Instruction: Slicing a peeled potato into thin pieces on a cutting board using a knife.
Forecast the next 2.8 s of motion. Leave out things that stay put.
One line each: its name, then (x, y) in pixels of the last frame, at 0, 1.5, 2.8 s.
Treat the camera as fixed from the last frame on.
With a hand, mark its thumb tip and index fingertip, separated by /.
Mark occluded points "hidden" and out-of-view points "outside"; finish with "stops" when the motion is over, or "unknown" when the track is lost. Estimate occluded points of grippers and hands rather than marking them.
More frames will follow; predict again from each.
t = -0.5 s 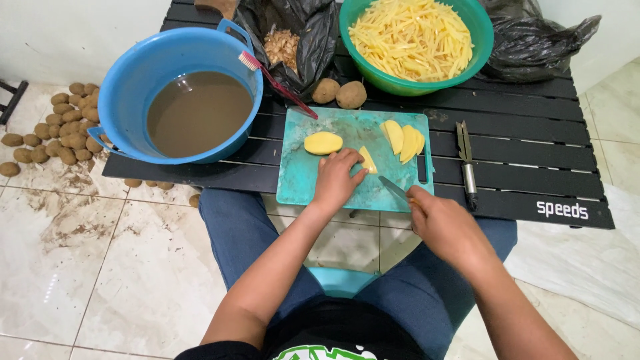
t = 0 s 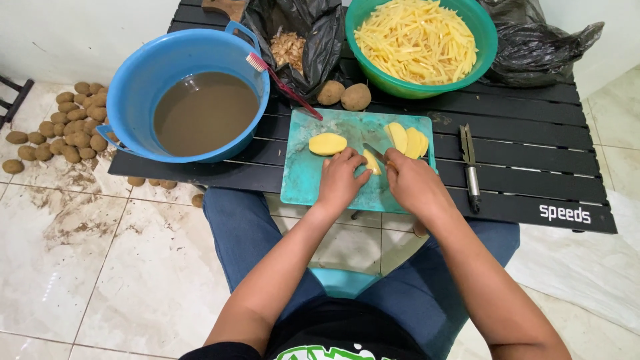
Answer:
small kitchen knife: (378, 155) (390, 183) (396, 194)
right hand: (391, 169)/(384, 161) (403, 203)/(398, 191) (414, 216)/(405, 204)

